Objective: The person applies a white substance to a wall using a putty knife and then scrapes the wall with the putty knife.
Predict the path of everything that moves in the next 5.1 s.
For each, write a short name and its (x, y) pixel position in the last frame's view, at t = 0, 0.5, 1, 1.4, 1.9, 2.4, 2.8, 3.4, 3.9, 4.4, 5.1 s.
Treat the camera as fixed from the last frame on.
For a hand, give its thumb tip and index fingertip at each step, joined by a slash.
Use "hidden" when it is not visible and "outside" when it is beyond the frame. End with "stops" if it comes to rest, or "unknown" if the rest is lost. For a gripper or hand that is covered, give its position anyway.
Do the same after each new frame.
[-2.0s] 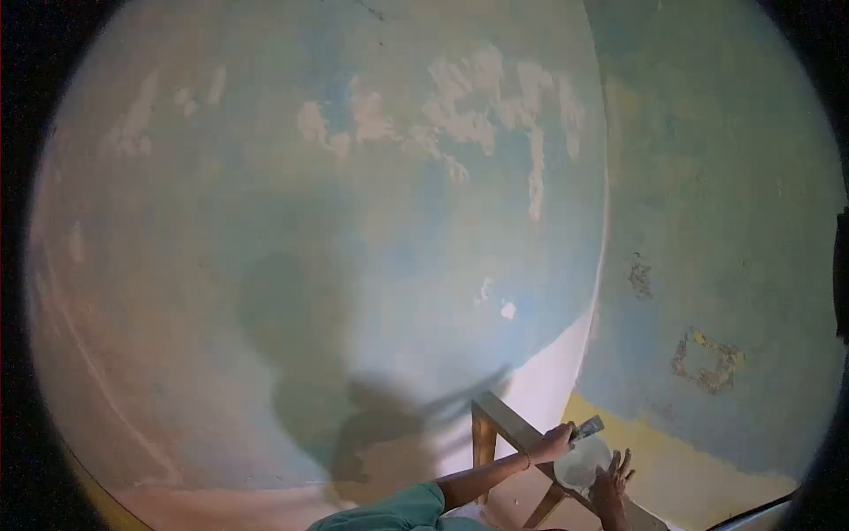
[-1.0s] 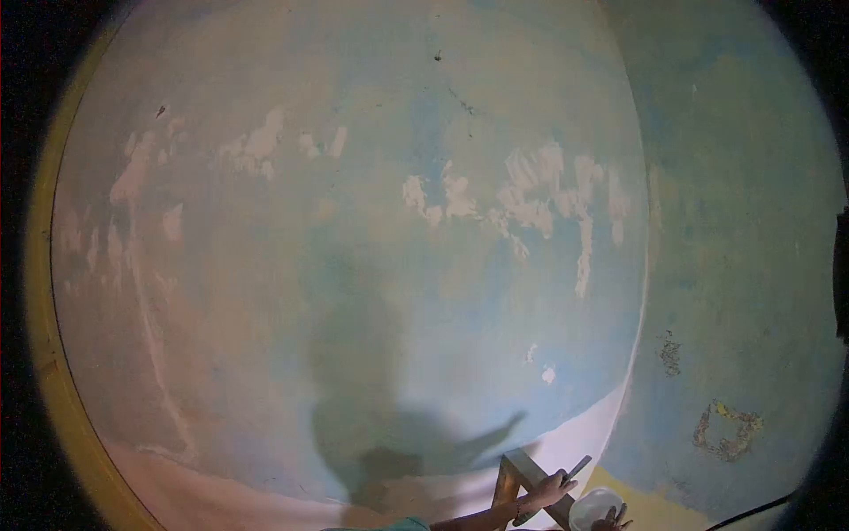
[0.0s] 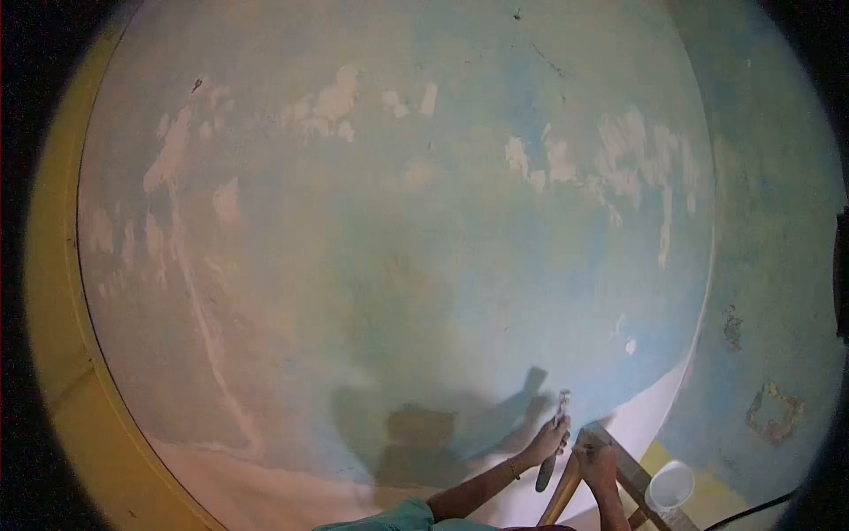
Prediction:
metal putty knife: (557, 431) (485, 346) (496, 147) (468, 157) (511, 197) (583, 144) (577, 282) (550, 427) (519, 480) (508, 483) (512, 486)
left hand: (568, 417)/(566, 431) (492, 334)/(494, 351) (510, 163)/(512, 175) (483, 170)/(481, 192) (512, 213)/(506, 236) (585, 158)/(564, 120) (587, 291)/(563, 272) (549, 431)/(550, 443) (520, 481)/(521, 472) (515, 479)/(519, 474) (520, 484)/(523, 477)
right hand: (577, 450)/(587, 435) (485, 391)/(507, 353) (495, 198)/(530, 161) (476, 208)/(501, 168) (515, 247)/(545, 200) (579, 191)/(593, 153) (579, 321)/(585, 289) (540, 449)/(551, 434) (506, 494)/(520, 486) (517, 491)/(518, 489) (504, 501)/(512, 496)

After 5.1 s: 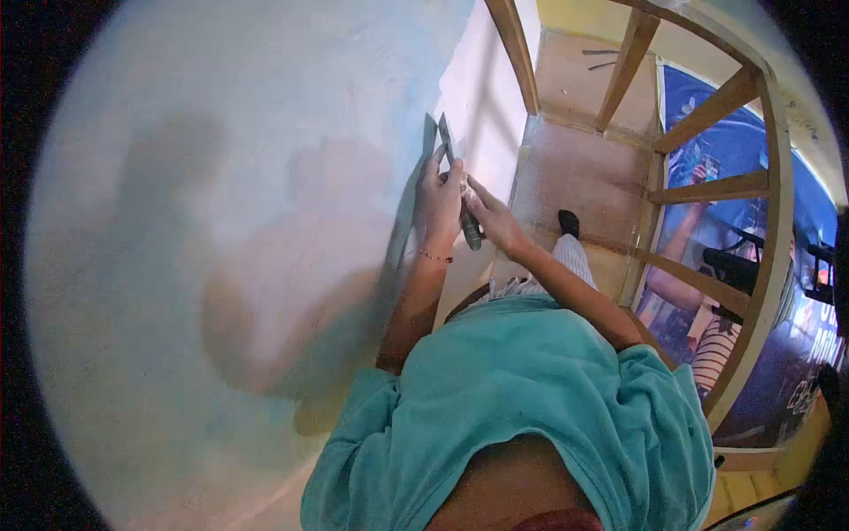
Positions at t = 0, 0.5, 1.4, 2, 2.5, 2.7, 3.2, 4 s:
metal putty knife: (455, 173) (460, 164) (456, 159) (456, 160) (457, 159) (459, 157) stops
left hand: (461, 163)/(451, 148) (457, 151)/(463, 150) (451, 148)/(463, 152) (448, 149)/(460, 152) (450, 145)/(463, 150) (452, 142)/(464, 146) (459, 149)/(464, 141) (469, 151)/(471, 142)
right hand: (471, 198)/(470, 177) (479, 204)/(479, 177) (472, 191)/(471, 171) (472, 192)/(469, 172) (476, 191)/(475, 174) (479, 184)/(477, 168) stops

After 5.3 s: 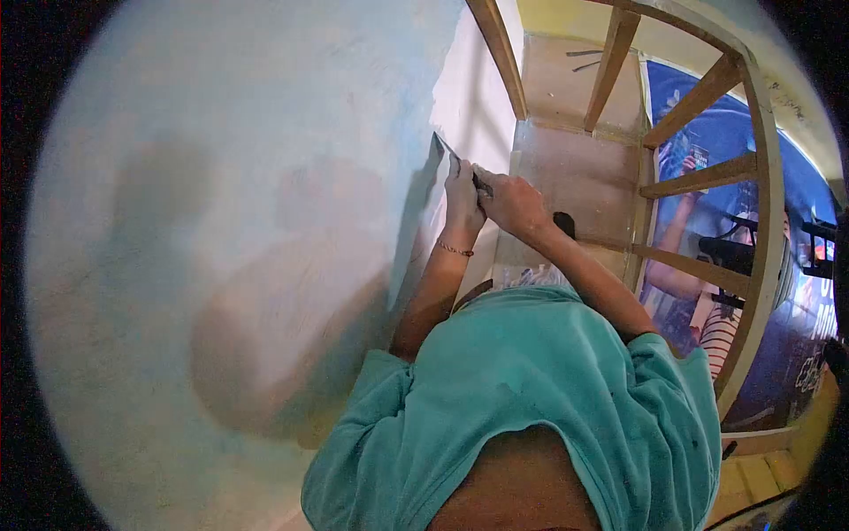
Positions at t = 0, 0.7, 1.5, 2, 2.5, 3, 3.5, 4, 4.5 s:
metal putty knife: (462, 162) (462, 160) (459, 157) (457, 162) (456, 179) (454, 169) (457, 158) stops
left hand: (468, 160)/(472, 151) (468, 156)/(475, 151) (466, 155)/(466, 142) (463, 157)/(470, 152) (459, 175)/(458, 157) (458, 167)/(448, 148) (461, 158)/(455, 146) stops
right hand: (481, 190)/(477, 173) (481, 187)/(478, 169) (481, 184)/(477, 167) (473, 190)/(471, 172) (466, 215)/(466, 185) (470, 197)/(466, 169) (471, 188)/(466, 161) stops

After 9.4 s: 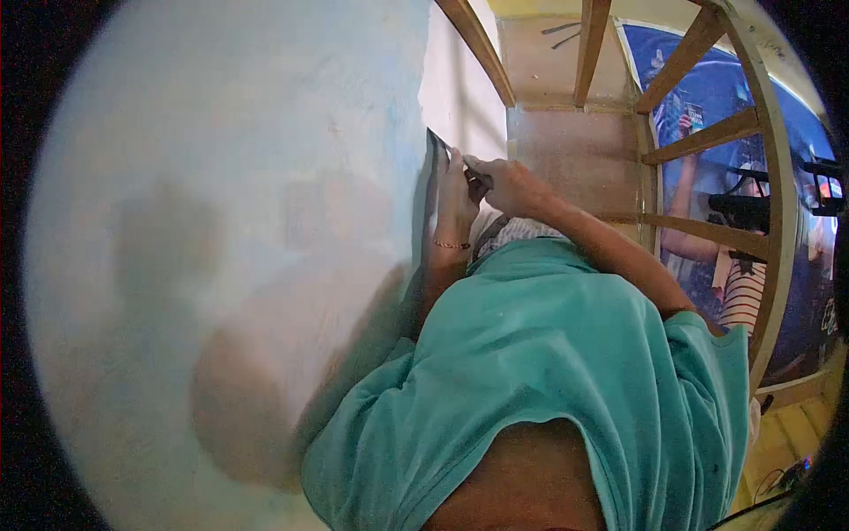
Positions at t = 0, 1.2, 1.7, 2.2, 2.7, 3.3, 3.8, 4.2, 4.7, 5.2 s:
metal putty knife: (456, 157) (457, 154) (458, 161) (456, 154) (456, 148) (454, 143) (448, 146) (449, 147) (451, 134) (458, 113)
left hand: (455, 150)/(462, 148) (455, 151)/(457, 143) (462, 155)/(453, 145) (456, 151)/(450, 143) (459, 144)/(460, 134) (454, 147)/(440, 136) (453, 145)/(439, 136) (451, 142)/(440, 135) (447, 142)/(450, 131) (446, 138)/(452, 129)
right hand: (490, 188)/(469, 160) (484, 186)/(467, 156) (493, 194)/(474, 170) (478, 187)/(466, 166) (485, 181)/(469, 152) (481, 177)/(461, 146) (487, 185)/(463, 153) (486, 179)/(462, 148) (478, 172)/(458, 143) (472, 154)/(470, 113)

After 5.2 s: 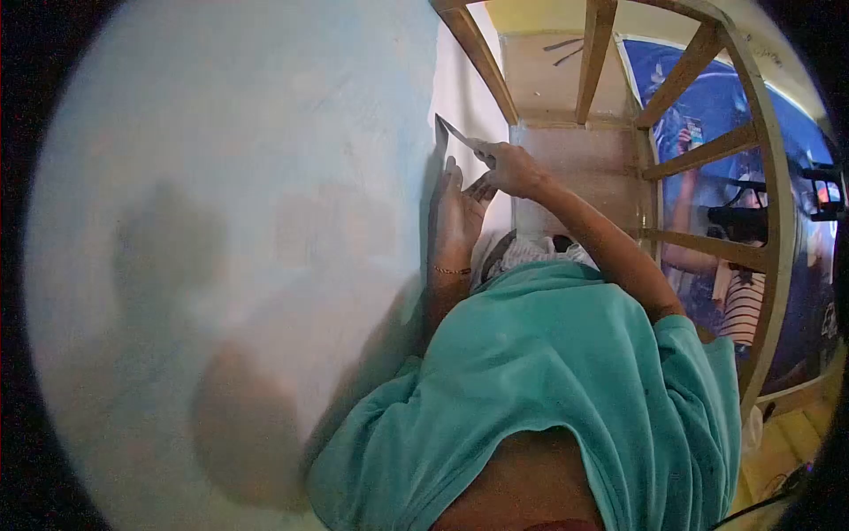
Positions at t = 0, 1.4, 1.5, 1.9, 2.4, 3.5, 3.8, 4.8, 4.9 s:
metal putty knife: (466, 141) (481, 272) (479, 272) (473, 275) (475, 255) (480, 239) (476, 265) stops
left hand: (455, 166)/(460, 156) (479, 264)/(500, 274) (477, 266)/(497, 274) (468, 268)/(488, 270) (475, 252)/(492, 255) (485, 238)/(495, 246) (482, 262)/(493, 270) (471, 259)/(486, 262) (472, 260)/(487, 263)
right hand: (479, 182)/(477, 141) (499, 296)/(497, 279) (497, 301)/(495, 279) (487, 305)/(486, 283) (486, 281)/(484, 266) (489, 259)/(486, 241) (489, 288)/(484, 266) stops

